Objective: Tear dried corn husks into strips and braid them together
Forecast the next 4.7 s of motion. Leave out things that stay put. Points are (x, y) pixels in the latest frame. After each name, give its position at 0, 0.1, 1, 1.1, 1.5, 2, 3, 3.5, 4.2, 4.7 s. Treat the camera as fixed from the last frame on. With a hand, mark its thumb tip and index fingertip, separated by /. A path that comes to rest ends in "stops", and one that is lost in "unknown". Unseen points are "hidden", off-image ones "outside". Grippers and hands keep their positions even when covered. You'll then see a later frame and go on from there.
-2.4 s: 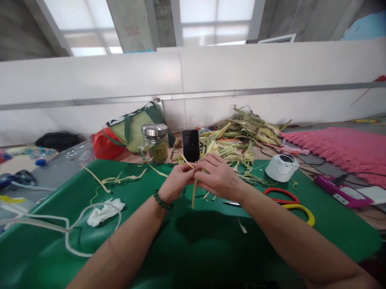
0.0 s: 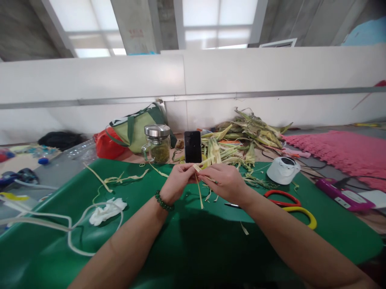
left hand: (204, 166)/(205, 172) (203, 165)/(205, 168) (207, 170)/(208, 163) (206, 167)/(207, 165) (207, 168)/(209, 165) (203, 164)/(205, 162) (209, 170)/(211, 168) (205, 170)/(207, 163) (203, 170)/(205, 166) (208, 173)/(209, 169)
right hand: (202, 175)/(199, 176) (202, 175)/(198, 175) (205, 168)/(201, 171) (205, 168)/(203, 172) (205, 168)/(204, 174) (205, 167)/(204, 171) (204, 164)/(209, 171) (205, 176)/(209, 178) (206, 173)/(208, 176) (206, 164)/(211, 173)

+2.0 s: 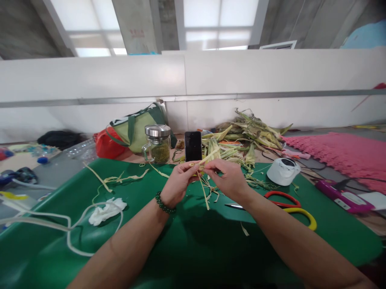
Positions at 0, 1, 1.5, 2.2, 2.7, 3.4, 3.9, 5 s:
left hand: (204, 164)/(206, 163) (210, 171)/(211, 168) (206, 171)/(208, 163) (204, 171)/(205, 166) (208, 174)/(209, 169) (203, 166)/(207, 162) (204, 170)/(208, 165) (202, 164)/(206, 168)
right hand: (205, 168)/(204, 171) (205, 164)/(209, 171) (205, 177)/(209, 178) (207, 173)/(208, 176) (207, 165)/(212, 173) (207, 173)/(200, 171) (211, 181)/(210, 180) (205, 167)/(211, 171)

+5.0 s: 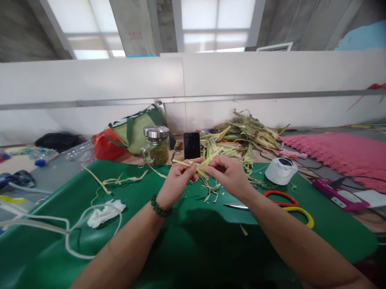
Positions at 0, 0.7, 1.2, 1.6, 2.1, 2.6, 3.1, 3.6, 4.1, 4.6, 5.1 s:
left hand: (201, 164)/(205, 169) (199, 163)/(191, 162) (207, 168)/(200, 169) (207, 168)/(200, 167) (203, 165)/(195, 165) (208, 168)/(201, 170) (212, 173)/(204, 173) (209, 169)/(201, 171) (207, 171)/(201, 172) (210, 170)/(202, 171) (210, 171)/(203, 175)
right hand: (203, 167)/(209, 171) (203, 174)/(200, 175) (204, 167)/(202, 165) (202, 170)/(201, 167) (205, 176)/(197, 178) (204, 171)/(206, 174) (205, 174)/(203, 173) (203, 173)/(205, 174) (202, 173)/(204, 172) (203, 173)/(206, 173) (205, 174)/(209, 175)

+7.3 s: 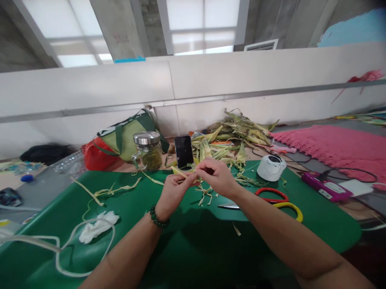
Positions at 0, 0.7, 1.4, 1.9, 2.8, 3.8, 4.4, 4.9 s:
corn husk strip braid: (194, 174) (194, 178) (192, 173) (185, 171) (192, 176) (195, 180) (193, 175) (187, 171)
left hand: (200, 174)/(201, 178) (199, 179)/(197, 177) (193, 173)/(191, 159) (188, 171)/(179, 150) (196, 177)/(188, 163) (194, 185)/(194, 176) (194, 179)/(188, 178) (191, 172)/(189, 168)
right hand: (197, 169)/(197, 175) (200, 166)/(202, 172) (200, 167)/(200, 171) (199, 171)/(201, 177) (195, 172)/(196, 168) (199, 165)/(203, 174) (201, 162)/(198, 167) (191, 179)/(192, 177)

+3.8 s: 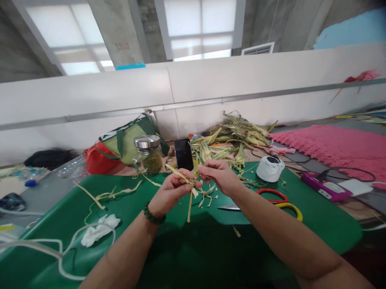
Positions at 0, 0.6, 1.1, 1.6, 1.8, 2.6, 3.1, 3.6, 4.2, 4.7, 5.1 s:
corn husk strip braid: (194, 182) (192, 177) (187, 174) (189, 175) (189, 175) (188, 175) (190, 174) (191, 173) (192, 177) (191, 179) (192, 182)
left hand: (193, 187)/(193, 178) (193, 180)/(188, 180) (190, 175)/(188, 170) (196, 182)/(195, 177) (193, 180)/(192, 176) (189, 171)/(188, 178) (189, 177)/(193, 178) (187, 175)/(191, 169) (190, 179)/(197, 176) (185, 180)/(188, 159) (193, 183)/(189, 159)
right hand: (197, 167)/(202, 176) (199, 164)/(197, 169) (190, 181)/(192, 179) (193, 175)/(193, 178) (193, 175)/(195, 179) (192, 177)/(196, 181) (192, 178)/(191, 177) (195, 176)/(194, 176) (196, 174)/(198, 180) (197, 184)/(201, 187) (193, 185)/(195, 180)

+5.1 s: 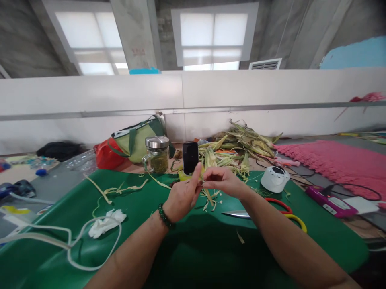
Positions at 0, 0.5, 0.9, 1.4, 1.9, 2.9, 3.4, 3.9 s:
left hand: (202, 185)/(200, 162) (199, 188)/(206, 190) (201, 187)/(205, 173) (193, 183)/(204, 177) (206, 185)/(209, 188) (200, 177)/(199, 179) (199, 180)/(199, 186) (204, 180)/(200, 187)
right hand: (202, 186)/(203, 182) (209, 178)/(210, 176) (211, 180)/(210, 179) (209, 181)/(211, 182) (208, 182)/(204, 179) (200, 181)/(206, 187) (206, 181)/(212, 190) (202, 184)/(197, 179)

